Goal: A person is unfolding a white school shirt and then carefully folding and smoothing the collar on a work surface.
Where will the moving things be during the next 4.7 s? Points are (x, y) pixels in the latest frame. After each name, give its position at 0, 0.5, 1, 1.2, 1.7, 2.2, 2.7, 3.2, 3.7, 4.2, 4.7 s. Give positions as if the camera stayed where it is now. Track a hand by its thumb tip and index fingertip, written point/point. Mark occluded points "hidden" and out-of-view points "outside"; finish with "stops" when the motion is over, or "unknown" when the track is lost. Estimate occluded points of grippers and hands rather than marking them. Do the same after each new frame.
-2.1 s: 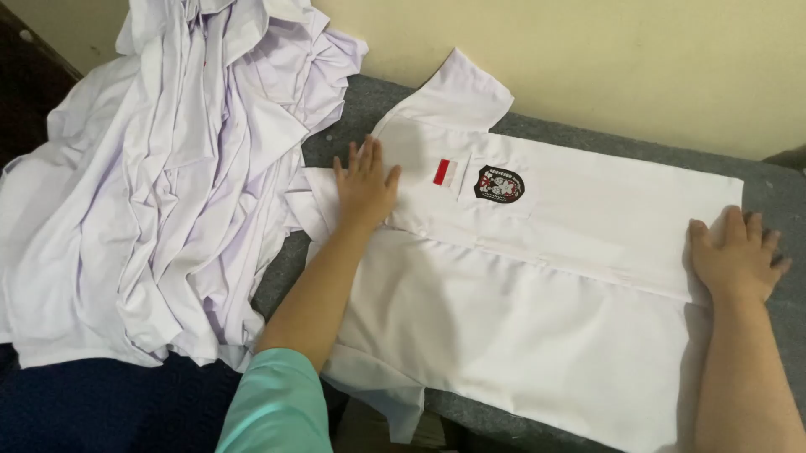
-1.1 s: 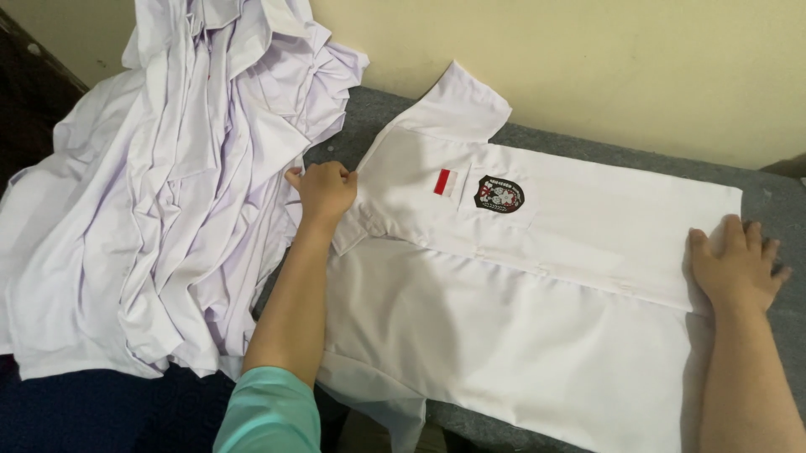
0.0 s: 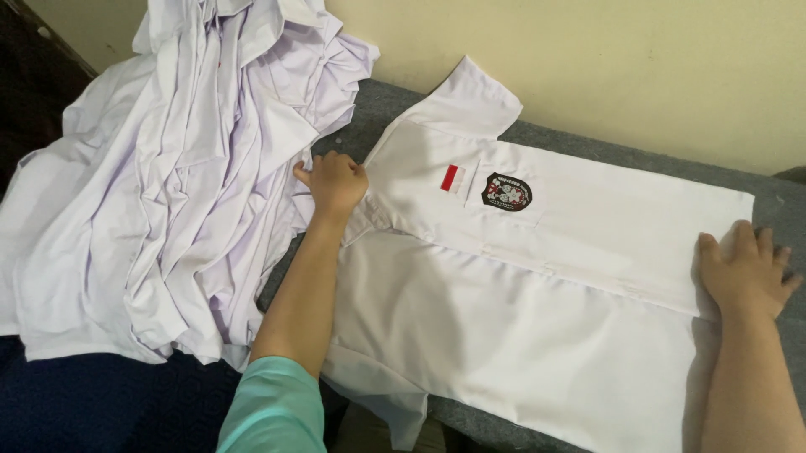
left hand: (351, 170)/(357, 181) (356, 168)/(356, 179) (478, 199)/(463, 174) (533, 184)/(511, 157) (459, 147)/(443, 126) (425, 145)/(407, 123) (513, 191)/(499, 167) (424, 168)/(406, 146) (507, 322)/(503, 271) (383, 296)/(376, 255) (327, 319)/(302, 270)
right hand: (708, 235)/(740, 226) (722, 237)/(748, 224) (647, 212)/(681, 188) (571, 196)/(593, 179) (672, 197)/(700, 186) (698, 198)/(738, 185) (562, 215)/(582, 193) (701, 230)/(720, 218) (522, 327)/(539, 279) (702, 382)/(724, 345) (631, 408)/(655, 360)

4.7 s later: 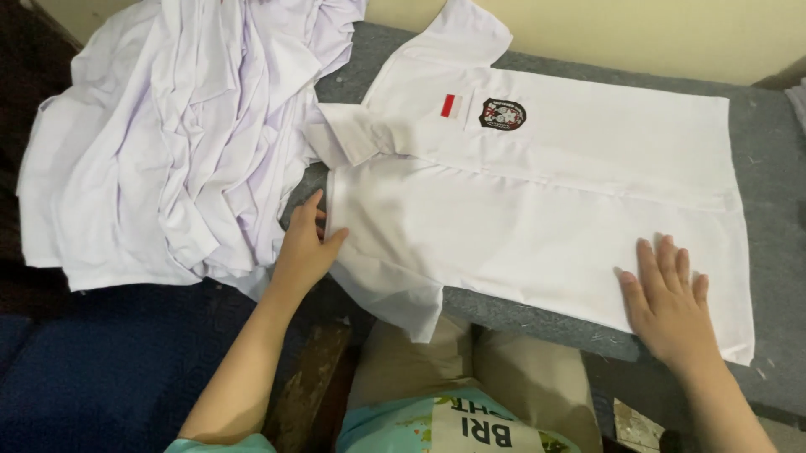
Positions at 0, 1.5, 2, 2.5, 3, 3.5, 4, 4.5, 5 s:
left hand: (345, 229)/(317, 190) (363, 184)/(398, 127) (388, 129)/(397, 123) (391, 124)/(396, 122) (394, 114)/(401, 120) (393, 128)/(398, 127) (394, 131)/(400, 127) (398, 125)/(405, 120) (401, 153)/(400, 135)
right hand: (622, 271)/(642, 236) (405, 156)/(402, 146) (412, 132)/(414, 138) (403, 149)/(406, 144) (401, 149)/(401, 147) (397, 154)/(400, 139) (400, 148)/(405, 142) (400, 140)/(399, 136) (400, 147)/(406, 140)

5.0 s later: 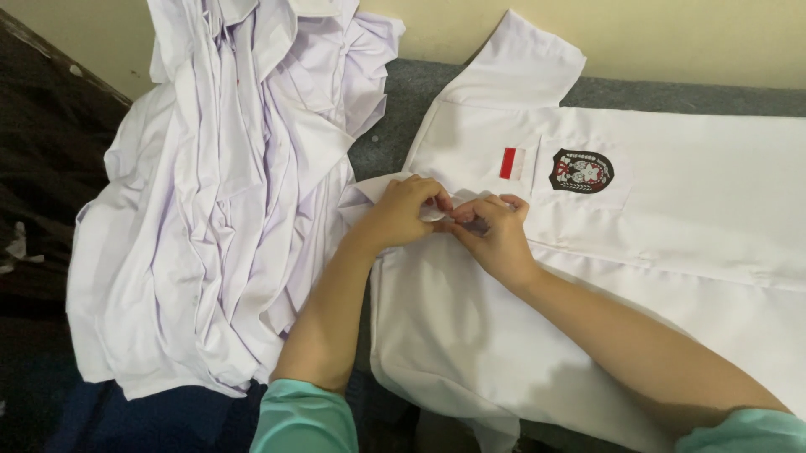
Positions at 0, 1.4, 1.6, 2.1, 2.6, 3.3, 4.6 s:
left hand: (450, 234)/(447, 212) (442, 225)/(448, 216) (447, 222)/(448, 215) (440, 222)/(451, 217) (448, 207)/(453, 197) (442, 234)/(456, 216) (438, 222)/(440, 213)

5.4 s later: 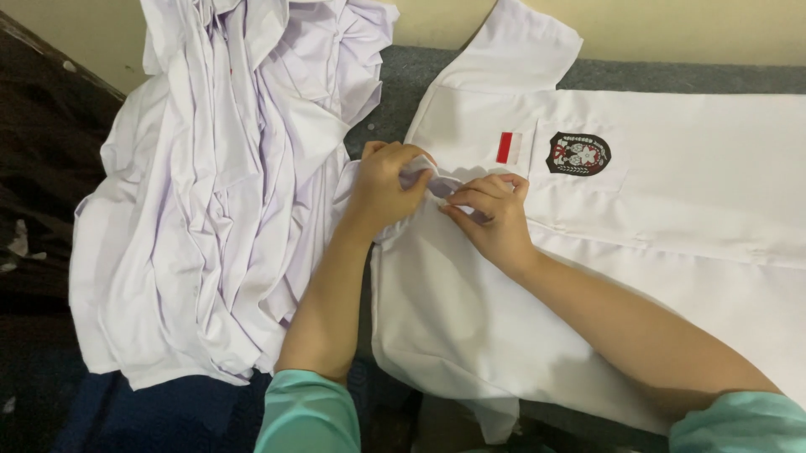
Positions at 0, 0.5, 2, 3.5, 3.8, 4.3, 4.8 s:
left hand: (429, 176)/(429, 164) (429, 191)/(431, 168) (442, 205)/(441, 199) (445, 205)/(447, 196) (447, 196)/(449, 186) (447, 194)/(445, 188) (446, 197)/(442, 195)

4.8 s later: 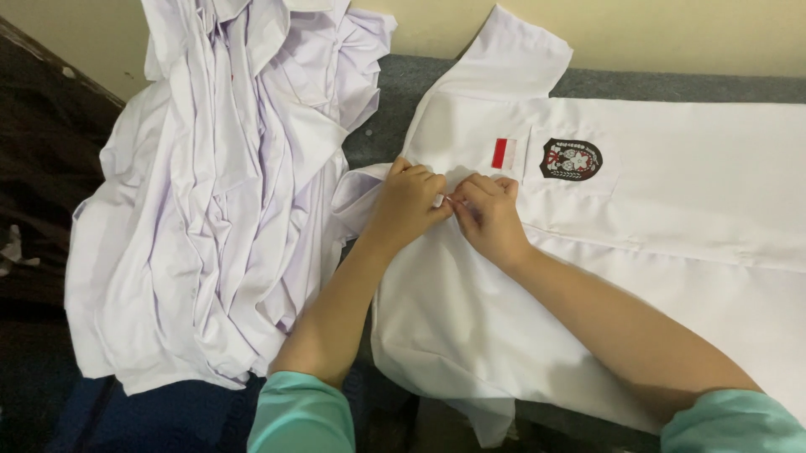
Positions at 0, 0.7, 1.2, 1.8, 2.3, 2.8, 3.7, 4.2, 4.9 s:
left hand: (444, 202)/(440, 199) (444, 210)/(435, 200) (447, 214)/(436, 207) (429, 214)/(440, 207) (420, 215)/(438, 209) (435, 218)/(441, 204) (393, 187)/(376, 190) (393, 190)/(406, 182) (403, 188)/(394, 189)
right hand: (453, 204)/(454, 204) (449, 203)/(452, 199) (443, 209)/(450, 205) (448, 207)/(455, 205) (451, 211)/(450, 207) (447, 213)/(451, 207) (444, 204)/(449, 202) (445, 204)/(448, 207) (438, 229)/(418, 204)

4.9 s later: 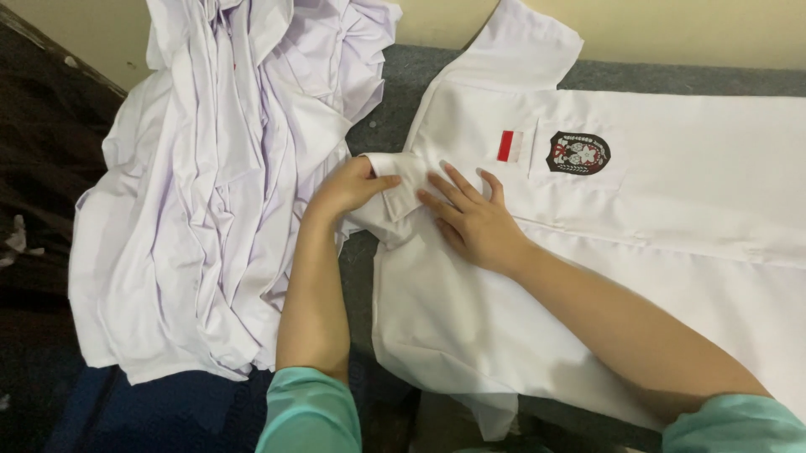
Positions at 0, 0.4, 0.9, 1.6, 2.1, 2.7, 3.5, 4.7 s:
left hand: (406, 179)/(397, 181) (396, 188)/(394, 179) (386, 185)/(382, 182) (393, 184)/(385, 179) (389, 189)/(379, 187) (481, 224)/(490, 210) (485, 200)/(487, 199) (487, 199)/(488, 195)
right hand: (441, 221)/(421, 196) (461, 210)/(457, 182) (459, 215)/(464, 179) (551, 220)/(552, 211) (578, 225)/(568, 214) (503, 242)/(503, 234) (495, 223)/(490, 217) (490, 226)/(494, 222)

